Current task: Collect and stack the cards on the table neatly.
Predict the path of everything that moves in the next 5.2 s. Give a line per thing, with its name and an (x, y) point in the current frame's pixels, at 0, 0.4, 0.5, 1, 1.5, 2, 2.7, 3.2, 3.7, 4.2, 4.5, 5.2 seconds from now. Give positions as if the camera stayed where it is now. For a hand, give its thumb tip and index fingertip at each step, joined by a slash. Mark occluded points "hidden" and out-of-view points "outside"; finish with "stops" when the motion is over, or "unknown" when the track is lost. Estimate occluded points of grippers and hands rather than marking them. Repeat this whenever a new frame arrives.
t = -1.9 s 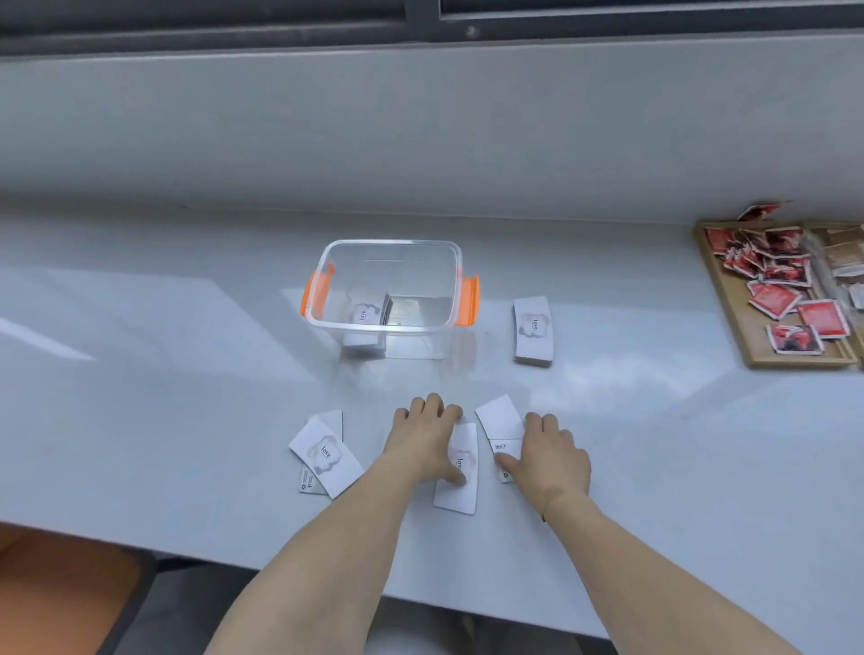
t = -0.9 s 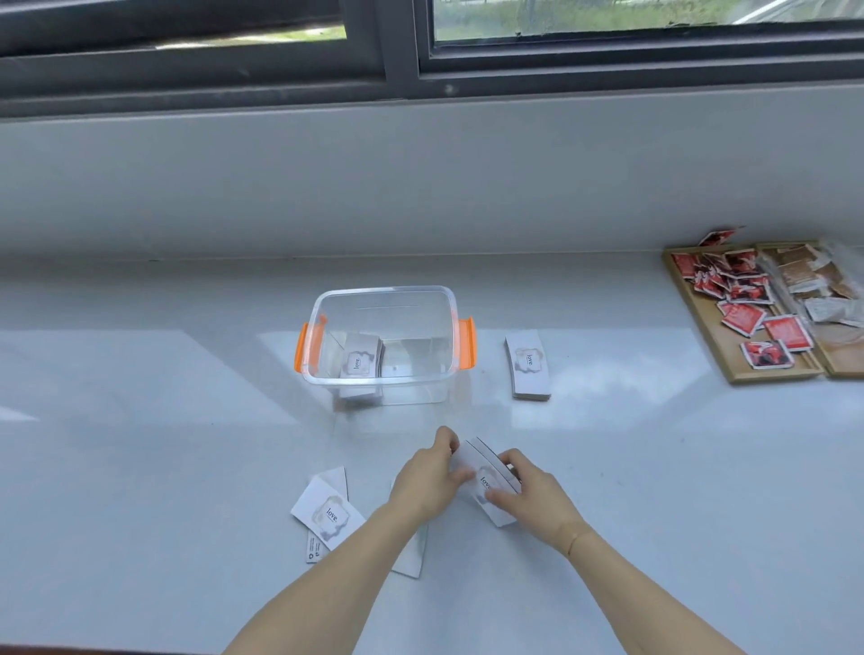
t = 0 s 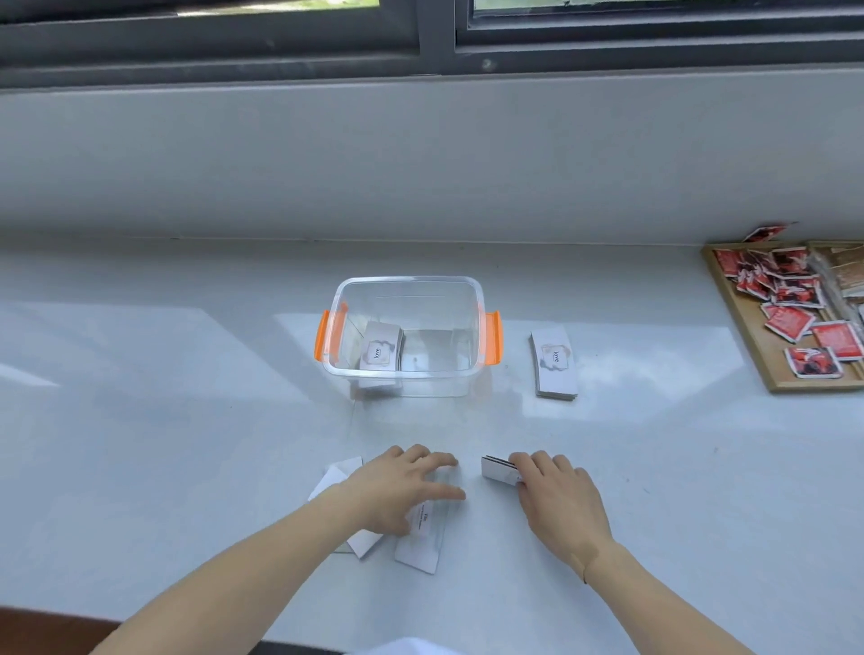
white card with love emblem: (424, 529) (426, 520) (433, 504) (474, 458) hidden hidden hidden hidden hidden hidden hidden hidden
white card with love emblem: (347, 517) (347, 517) (347, 517) (347, 517) (347, 517) (347, 517) (358, 517) (483, 492) hidden hidden hidden hidden
white card with small print: (340, 502) (340, 502) (340, 502) (340, 502) (340, 502) (340, 502) (340, 502) (340, 502) (340, 502) (340, 502) (340, 502) (369, 504)
left hand: (409, 518)/(458, 490) (417, 499)/(435, 479) (416, 474)/(427, 466) (439, 449)/(466, 439) (490, 486)/(517, 462) (431, 504)/(441, 456) (348, 502)/(362, 481) (463, 484)/(466, 480) (508, 485)/(492, 464) (423, 509)/(426, 457) (333, 534)/(372, 478) (358, 472)/(370, 463)
right hand: (529, 482)/(516, 464) (517, 490)/(512, 461) (514, 493)/(511, 461) (505, 509)/(515, 443) (526, 500)/(518, 460) (526, 495)/(504, 462) (496, 504)/(502, 459) (491, 506)/(501, 462) (514, 502)/(510, 479) (521, 495)/(514, 482) (519, 488)/(511, 477) (518, 494)/(507, 475)

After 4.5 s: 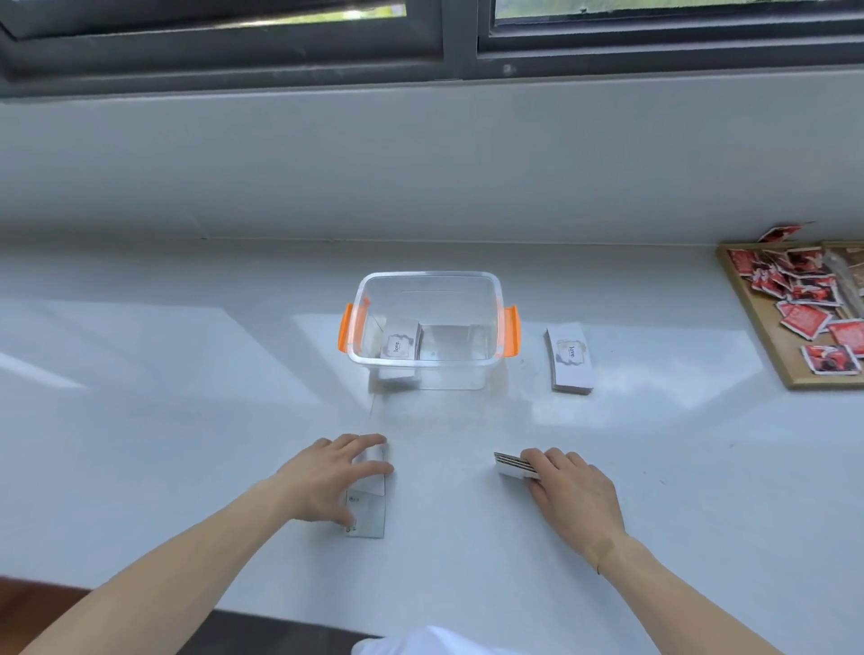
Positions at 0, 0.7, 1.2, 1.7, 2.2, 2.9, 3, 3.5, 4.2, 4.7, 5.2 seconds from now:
white card with small print: (518, 467) (520, 470) (521, 466) (521, 467) (523, 439) (532, 450) (534, 455) (521, 450) (526, 466) (574, 429) (585, 382)
white card with small print: (367, 492) (388, 491) (499, 450) hidden hidden hidden hidden hidden hidden hidden hidden
left hand: (354, 519)/(392, 466) (379, 459)/(391, 450) (465, 443)/(487, 441) (506, 477)/(521, 458) (503, 443)/(521, 419) (535, 482)/(531, 414) (533, 486)/(532, 418) (527, 442)/(513, 442) (523, 473)/(520, 431) (555, 437)/(553, 431) (561, 381)/(568, 380)
right hand: (536, 477)/(528, 466) (535, 482)/(525, 464) (526, 498)/(532, 434) (531, 491)/(530, 461) (514, 450)/(519, 445) (513, 457)/(516, 447) (514, 460)/(517, 454) (539, 479)/(550, 466) (537, 493)/(540, 478) (568, 433)/(584, 412) (600, 380)/(590, 374)

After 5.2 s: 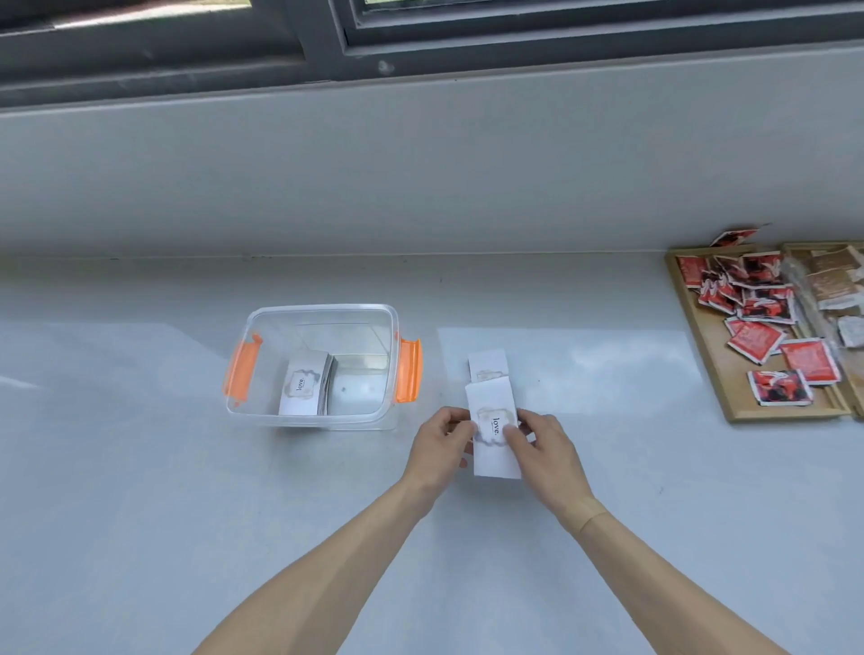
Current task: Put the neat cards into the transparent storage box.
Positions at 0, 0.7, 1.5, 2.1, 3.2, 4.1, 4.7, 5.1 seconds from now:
white card with small print: (494, 427) (487, 372) hidden hidden hidden hidden hidden hidden
stack of white cards: (490, 374) (490, 374) (483, 419) (405, 537) (380, 531) (386, 527) (385, 529) (409, 530)
left hand: (468, 426)/(476, 424) (476, 375)/(475, 373) (477, 451)/(479, 457) (382, 562)/(394, 508) (358, 544)/(365, 516) (310, 489)/(322, 462) (362, 563)/(390, 494) (370, 552)/(388, 488)
right hand: (509, 426)/(501, 417) (499, 371)/(510, 362) (480, 438)/(495, 410) (426, 557)/(408, 517) (383, 561)/(391, 526) (382, 558)/(389, 525) (386, 567)/(394, 527) (455, 557)/(504, 484)

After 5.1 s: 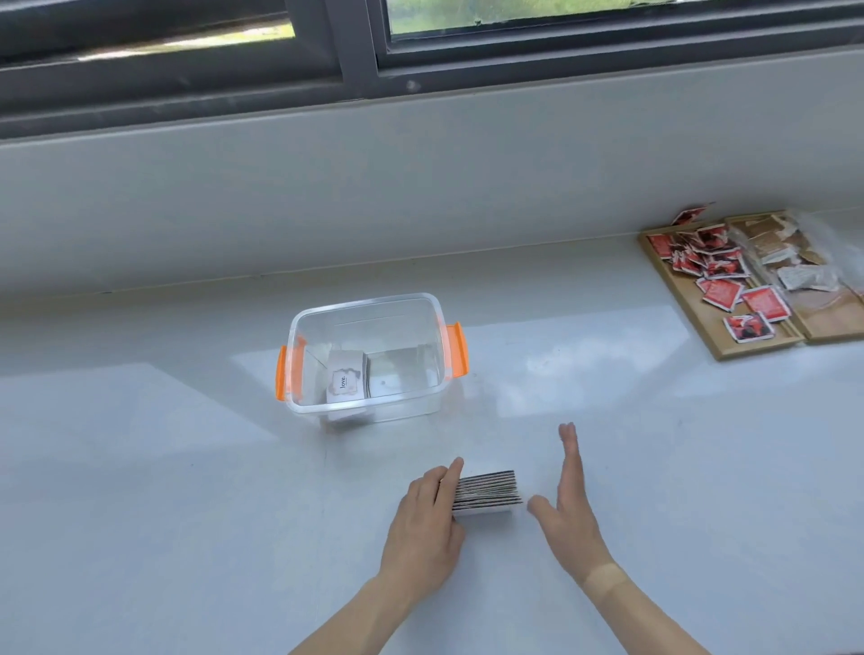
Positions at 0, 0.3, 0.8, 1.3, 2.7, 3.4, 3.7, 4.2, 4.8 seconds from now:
stack of white cards: (479, 493) (481, 494) (477, 496) (456, 497) (474, 479) (474, 480) (443, 501) (441, 513) (429, 489)
left hand: (447, 520)/(453, 458) (449, 517)/(453, 457) (446, 517)/(446, 457) (446, 518)/(449, 469) (458, 529)/(460, 449) (448, 523)/(459, 452) (420, 519)/(425, 487) (410, 531)/(415, 506) (414, 503)/(397, 447)
right hand: (532, 502)/(563, 429) (511, 525)/(541, 455) (495, 531)/(502, 454) (468, 504)/(457, 477) (448, 490)/(461, 465) (456, 498)/(462, 469) (468, 512)/(454, 485) (454, 531)/(451, 501) (433, 507)/(437, 480)

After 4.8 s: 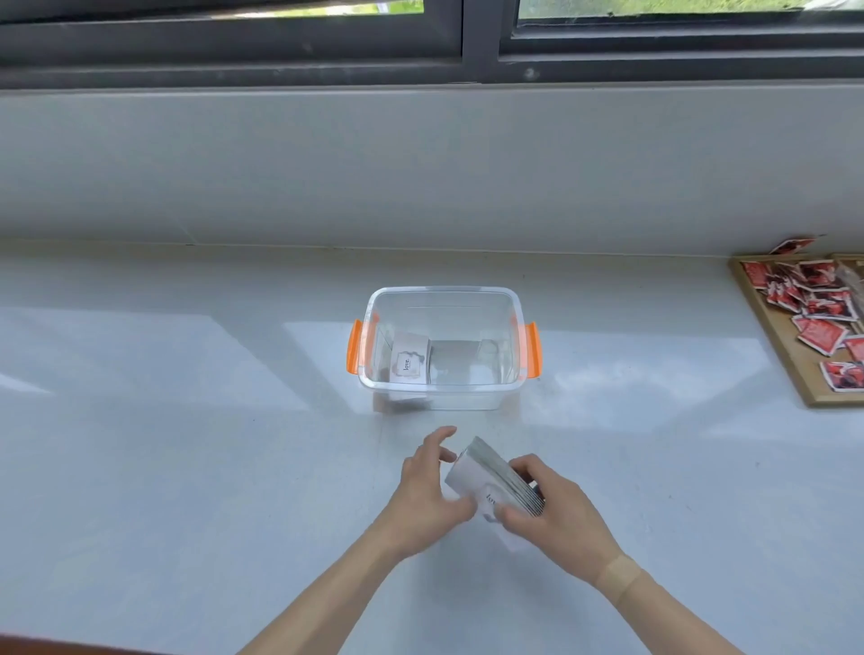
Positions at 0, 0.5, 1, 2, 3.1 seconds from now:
stack of white cards: (494, 486) (472, 404) (455, 337) (482, 365) (481, 368)
left hand: (477, 497)/(463, 439) (462, 410)/(457, 383) (446, 330)/(435, 333) (471, 361)/(466, 368) (465, 364)/(461, 371)
right hand: (498, 505)/(502, 479) (472, 412)/(474, 398) (474, 328)/(494, 282) (471, 335)/(493, 285) (469, 338)/(490, 288)

